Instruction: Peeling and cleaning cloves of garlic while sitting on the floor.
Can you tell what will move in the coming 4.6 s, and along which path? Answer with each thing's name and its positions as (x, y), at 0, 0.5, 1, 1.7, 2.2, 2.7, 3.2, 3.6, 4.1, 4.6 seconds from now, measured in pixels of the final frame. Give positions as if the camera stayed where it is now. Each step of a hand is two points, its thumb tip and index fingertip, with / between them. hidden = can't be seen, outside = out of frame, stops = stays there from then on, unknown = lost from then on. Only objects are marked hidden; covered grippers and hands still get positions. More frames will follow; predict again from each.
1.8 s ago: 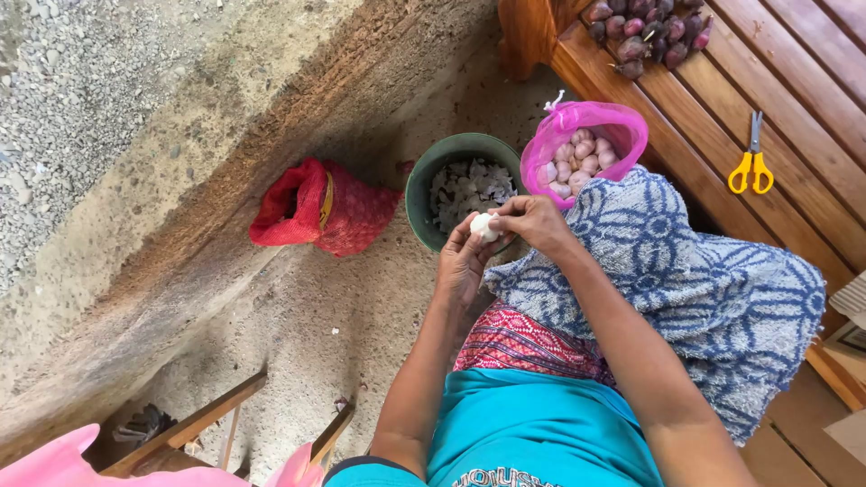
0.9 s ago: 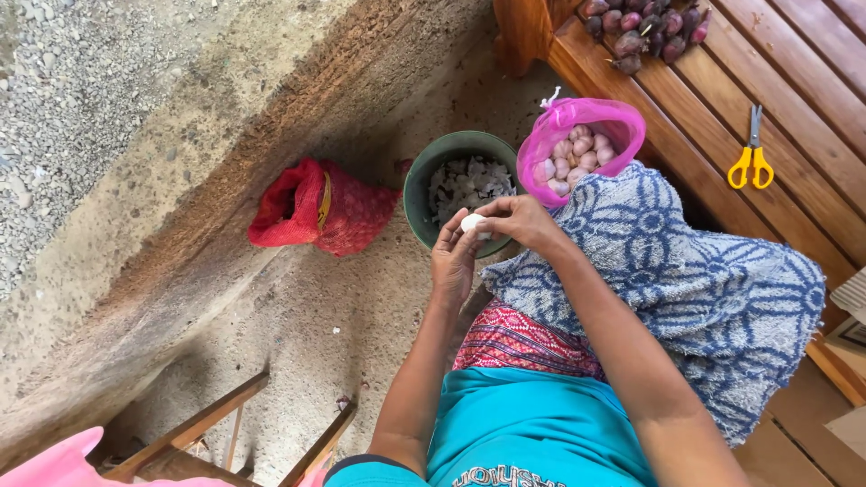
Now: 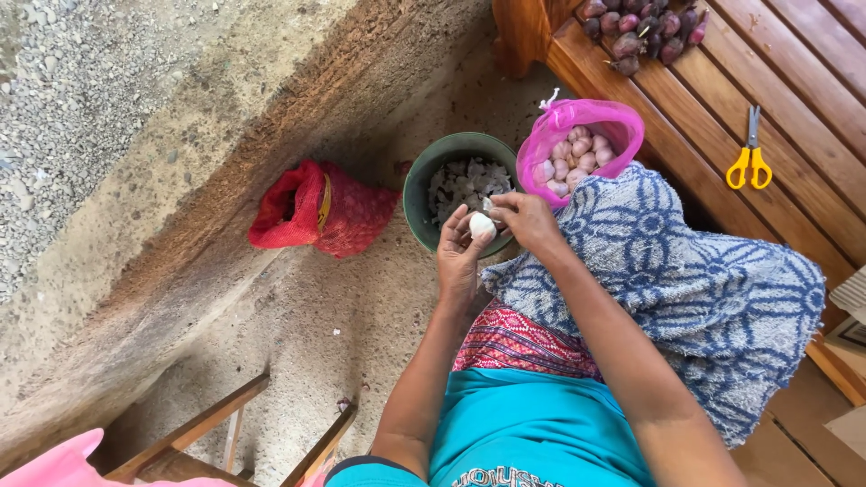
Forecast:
white garlic bulb: (482, 226) (484, 226) (477, 226) (477, 221) (479, 219) (479, 220) (471, 221) (474, 217) (612, 205) (667, 211)
yellow-handled scissors: (751, 152) (751, 152) (751, 152) (751, 152) (751, 152) (751, 152) (751, 152) (751, 152) (734, 158) (698, 164)
left hand: (486, 234)/(465, 207) (491, 240)/(470, 210) (464, 232)/(469, 204) (470, 230)/(462, 214) (472, 228)/(461, 206) (477, 229)/(465, 207) (465, 229)/(456, 208) (464, 226)/(459, 202) (601, 205)/(611, 178) (664, 200)/(681, 183)
right hand: (492, 211)/(491, 200) (489, 217)/(489, 217) (494, 207)/(493, 198) (488, 215)/(492, 213) (492, 211)/(493, 204) (488, 212)/(494, 209) (490, 217)/(504, 218) (498, 211)/(504, 210) (694, 159)/(698, 156) (687, 174)/(691, 170)

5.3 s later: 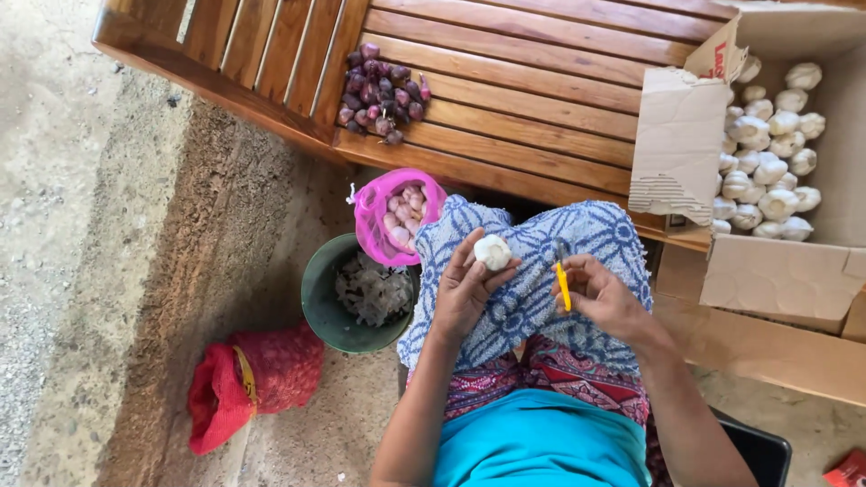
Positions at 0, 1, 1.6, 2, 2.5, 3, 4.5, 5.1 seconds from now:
white garlic bulb: (492, 252) (498, 259) (500, 264) (498, 260) (495, 257) (499, 262) (479, 261) (617, 227)
yellow-handled scissors: (560, 273) (545, 269) (540, 273) (543, 270) (543, 274) (540, 278) (562, 159) (562, 159)
left hand: (480, 264)/(481, 230) (490, 271)/(491, 238) (485, 268)/(498, 240) (484, 267)/(490, 239) (483, 269)/(483, 240) (483, 269)/(488, 241) (468, 266)/(474, 241) (536, 277)/(542, 259)
right hand: (566, 296)/(555, 270) (560, 286)/(553, 260) (550, 297)/(544, 261) (555, 302)/(552, 259) (555, 299)/(553, 261) (555, 307)/(552, 264) (505, 206)/(493, 199) (615, 238)/(608, 223)

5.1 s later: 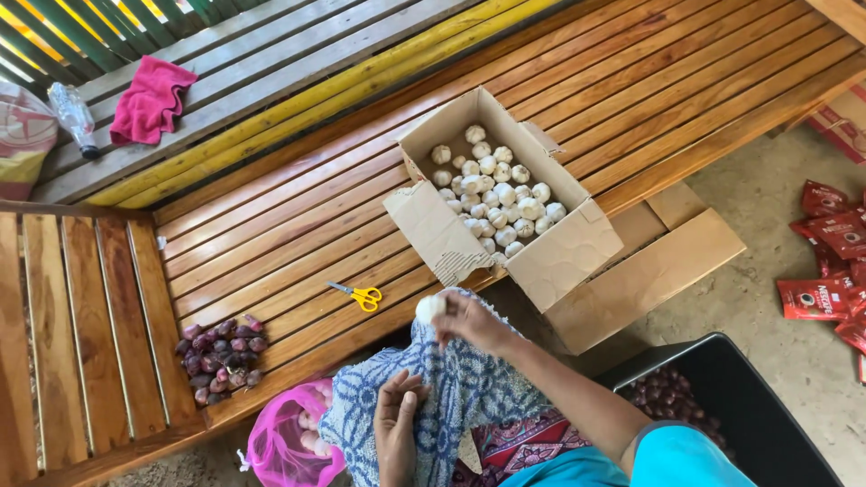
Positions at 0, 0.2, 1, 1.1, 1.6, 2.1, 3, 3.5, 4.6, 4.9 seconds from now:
white garlic bulb: (432, 310) (473, 233) hidden hidden hidden hidden hidden hidden hidden hidden
left hand: (409, 393)/(407, 373) (406, 396)/(403, 373) (379, 455)/(366, 439) (402, 456)/(405, 444) (353, 415)/(346, 404) (363, 377)/(367, 363) (377, 384)/(371, 383) (406, 415)/(409, 417) outside/(341, 469) outside/(340, 483)
right hand: (434, 321)/(427, 310) (474, 249)/(466, 242) (438, 350)/(434, 340) (441, 336)/(437, 328) (443, 324)/(439, 316) (450, 314)/(450, 308) (445, 316)/(445, 310) (450, 317)/(451, 311) (350, 468)/(339, 465) outside/(341, 485)

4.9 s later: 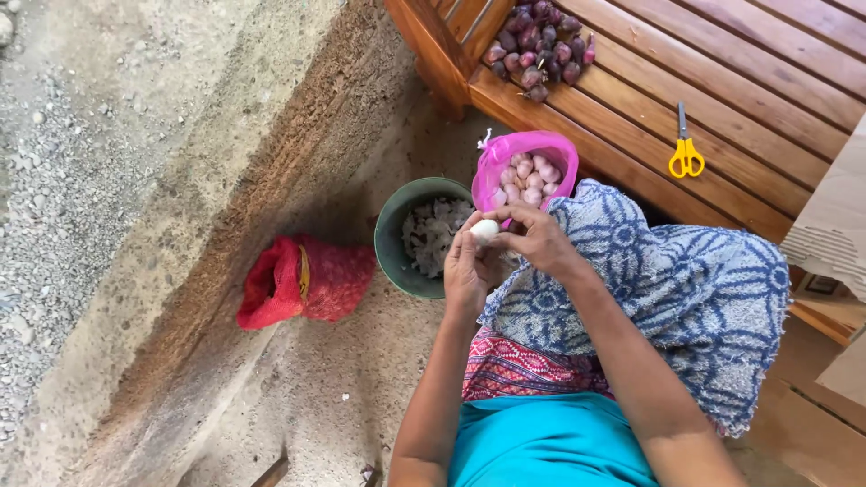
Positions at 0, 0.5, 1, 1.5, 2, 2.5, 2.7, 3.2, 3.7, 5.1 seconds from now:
white garlic bulb: (484, 231) (483, 235) (481, 240) (501, 247) (483, 233) (440, 251) (432, 251) (421, 250) stops
yellow-handled scissors: (685, 143) (685, 143) (685, 143) (644, 143) (661, 157) (516, 226) (461, 261) stops
left hand: (467, 233)/(476, 214) (493, 247)/(481, 221) (479, 245)/(474, 224) (480, 244)/(496, 220) (467, 241)/(471, 212) (431, 266)/(426, 230) (425, 263)/(420, 234) (410, 262)/(404, 237) stops
right hand: (492, 241)/(487, 218) (499, 234)/(492, 220) (501, 231)/(495, 218) (638, 164)/(648, 153) (656, 170)/(664, 158) (519, 239)/(512, 207) (475, 284)/(465, 241) (479, 281)/(461, 242) (481, 265)/(467, 244) (483, 277)/(465, 247)

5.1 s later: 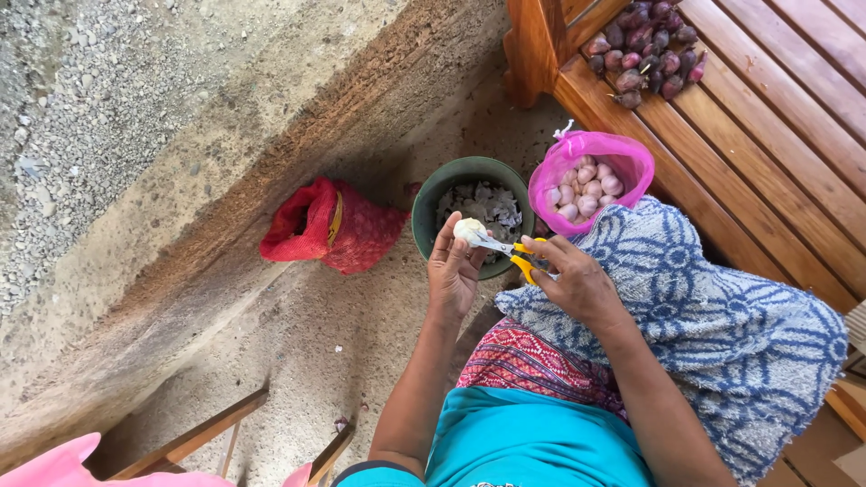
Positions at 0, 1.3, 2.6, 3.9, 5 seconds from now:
yellow-handled scissors: (516, 253) (522, 246) (518, 252) (531, 244) (518, 256)
right hand: (533, 274)/(525, 239) (535, 268)/(532, 231) (536, 277)/(530, 237) (533, 271)/(544, 227) (535, 279)/(528, 242)

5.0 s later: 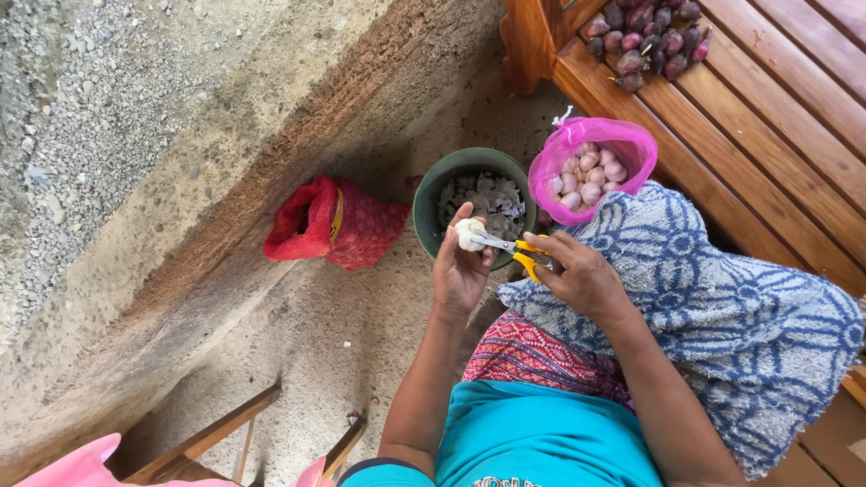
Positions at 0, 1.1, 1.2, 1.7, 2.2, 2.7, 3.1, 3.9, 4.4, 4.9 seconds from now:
yellow-handled scissors: (517, 249) (543, 235) (536, 237) (532, 248) (513, 257) (514, 253) (512, 258) (514, 254) (519, 246) (518, 248)
left hand: (449, 229)/(467, 206) (452, 234)/(463, 213) (445, 240)/(458, 223) (444, 229)/(471, 215) (427, 238)/(463, 226) (436, 231)/(472, 225) (437, 229)/(469, 226) (436, 227)/(465, 224) (444, 225)/(470, 221) (443, 224)/(462, 221)
right hand: (535, 272)/(527, 235) (542, 252)/(545, 218) (537, 262)/(545, 217) (541, 275)/(539, 232) (531, 279)/(521, 237) (534, 272)/(524, 233) (528, 282)/(517, 244) (531, 274)/(521, 238) (539, 261)/(528, 231) (537, 266)/(528, 232)

